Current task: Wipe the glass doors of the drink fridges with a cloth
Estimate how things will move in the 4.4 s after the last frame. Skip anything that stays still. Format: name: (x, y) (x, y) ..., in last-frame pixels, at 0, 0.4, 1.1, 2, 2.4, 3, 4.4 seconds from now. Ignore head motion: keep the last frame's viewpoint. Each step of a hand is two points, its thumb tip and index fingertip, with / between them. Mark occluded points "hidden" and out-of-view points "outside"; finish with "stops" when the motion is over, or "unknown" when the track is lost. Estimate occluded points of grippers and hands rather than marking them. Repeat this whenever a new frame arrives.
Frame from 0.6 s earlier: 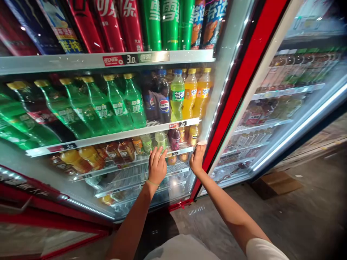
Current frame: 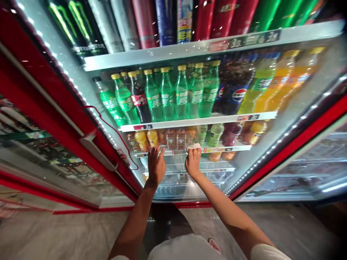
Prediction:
small white cloth: (194, 146) (150, 150) (122, 142) (150, 127) (153, 161) (174, 138) (205, 154)
left hand: (161, 158)/(164, 149) (126, 166)/(127, 157) (113, 168)/(112, 158) (126, 165)/(127, 156) (131, 164)/(132, 156) (149, 160)/(150, 152) (184, 154)/(186, 144)
right hand: (188, 157)/(188, 147) (150, 161)/(143, 154) (127, 155)/(117, 150) (152, 141)/(146, 134) (156, 162)/(151, 159) (173, 144)/(171, 144) (207, 155)/(201, 154)

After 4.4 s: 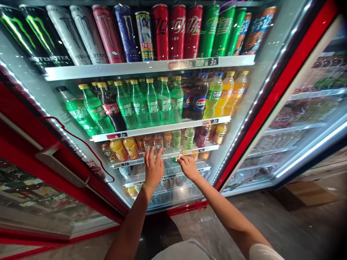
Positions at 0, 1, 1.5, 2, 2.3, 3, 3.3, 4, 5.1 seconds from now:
small white cloth: (179, 157) (200, 149) (203, 150) (236, 127) (237, 133) (196, 152) (162, 159) (116, 174) (132, 161)
left hand: (160, 159)/(161, 149) (180, 156)/(180, 146) (192, 151)/(192, 141) (190, 152)/(189, 143) (183, 157)/(184, 149) (157, 167)/(158, 158) (130, 170)/(133, 160) (98, 174)/(103, 161) (106, 176)/(114, 162)
right hand: (181, 158)/(177, 157) (207, 153)/(199, 151) (207, 154)/(199, 153) (235, 132)/(228, 127) (235, 141)/(233, 136) (195, 158)/(194, 154) (164, 164)/(159, 162) (116, 181)/(112, 181) (134, 165)/(127, 164)

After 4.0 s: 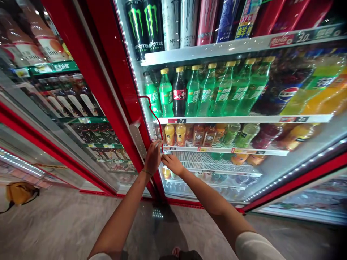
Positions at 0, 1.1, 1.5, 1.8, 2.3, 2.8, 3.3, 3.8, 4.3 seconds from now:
small white cloth: (164, 155) (183, 146) (194, 145) (202, 142) (208, 132) (195, 129) (194, 122) (201, 134) (186, 131)
left hand: (158, 151)/(163, 141) (161, 154)/(169, 144) (162, 154)/(167, 143) (165, 153)/(166, 143) (168, 153)/(166, 143) (167, 154)/(167, 143) (171, 151)/(170, 139) (172, 148)/(171, 136) (170, 147)/(170, 137)
right hand: (165, 161)/(161, 160) (185, 151)/(179, 148) (198, 152)/(190, 149) (208, 148)/(201, 144) (209, 141)/(204, 136) (197, 137)/(191, 131) (195, 134)/(189, 128) (203, 142)/(197, 137) (187, 139)/(181, 133)

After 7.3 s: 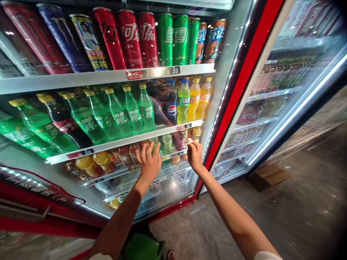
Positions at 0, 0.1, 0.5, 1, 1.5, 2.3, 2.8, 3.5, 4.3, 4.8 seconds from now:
small white cloth: (189, 142) (186, 141) (157, 147) (103, 162) (79, 179) (139, 146) (164, 145) (175, 155) (209, 133) (179, 155)
left hand: (158, 155)/(159, 144) (158, 154)/(160, 144) (138, 159)/(138, 150) (78, 179)/(69, 170) (54, 192)/(48, 179) (115, 174)/(114, 162) (145, 165)/(148, 153) (149, 163)/(156, 154) (150, 166)/(154, 158) (144, 171)/(140, 165)
right hand: (190, 148)/(187, 143) (187, 148)/(183, 143) (159, 151)/(155, 151) (104, 172)/(99, 167) (82, 182)/(74, 182) (139, 157)/(133, 154) (167, 152)/(162, 150) (176, 160)/(172, 158) (207, 141)/(206, 136) (178, 165)/(174, 158)

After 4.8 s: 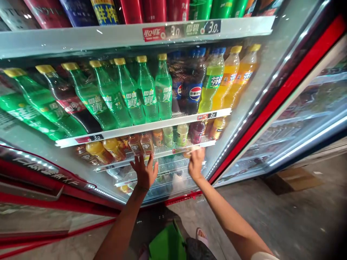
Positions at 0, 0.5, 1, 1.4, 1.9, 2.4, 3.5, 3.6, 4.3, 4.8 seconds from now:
small white cloth: (195, 149) (214, 148) (227, 149) (227, 147) (216, 145) (158, 159) (175, 156) (182, 153) (175, 161) (178, 158)
left hand: (155, 162)/(151, 155) (154, 165)/(152, 157) (157, 166)/(144, 156) (159, 165)/(150, 158) (159, 163)/(151, 156) (135, 173)/(131, 164) (146, 174)/(146, 166) (157, 169)/(158, 162) (160, 164)/(160, 160) (161, 164)/(160, 160)
right hand: (192, 159)/(189, 151) (209, 156)/(208, 149) (220, 156)/(222, 148) (217, 155)/(222, 147) (213, 154)/(211, 146) (166, 166)/(155, 162) (179, 162)/(171, 161) (185, 159)/(178, 158) (180, 166)/(173, 168) (182, 162)/(175, 162)

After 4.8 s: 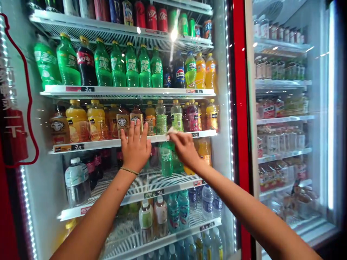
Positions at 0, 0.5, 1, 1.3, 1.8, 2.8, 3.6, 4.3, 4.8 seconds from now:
small white cloth: (172, 132) (176, 133) (180, 126) (227, 124) (217, 131) hidden (210, 133) (202, 140) (176, 135)
left hand: (149, 140)/(148, 123) (157, 148)/(160, 133) (157, 148)/(160, 133) (157, 149)/(160, 133) (159, 149)/(161, 132) stops
right hand: (179, 145)/(169, 137) (182, 145)/(175, 134) (187, 138)/(179, 124) (226, 133)/(222, 120) (218, 138)/(214, 130) unknown

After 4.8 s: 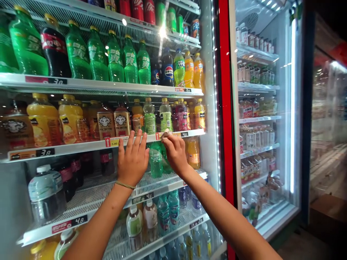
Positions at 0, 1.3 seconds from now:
small white cloth: (165, 135) (156, 135)
right hand: (171, 141)/(166, 134) (164, 148)/(154, 141)

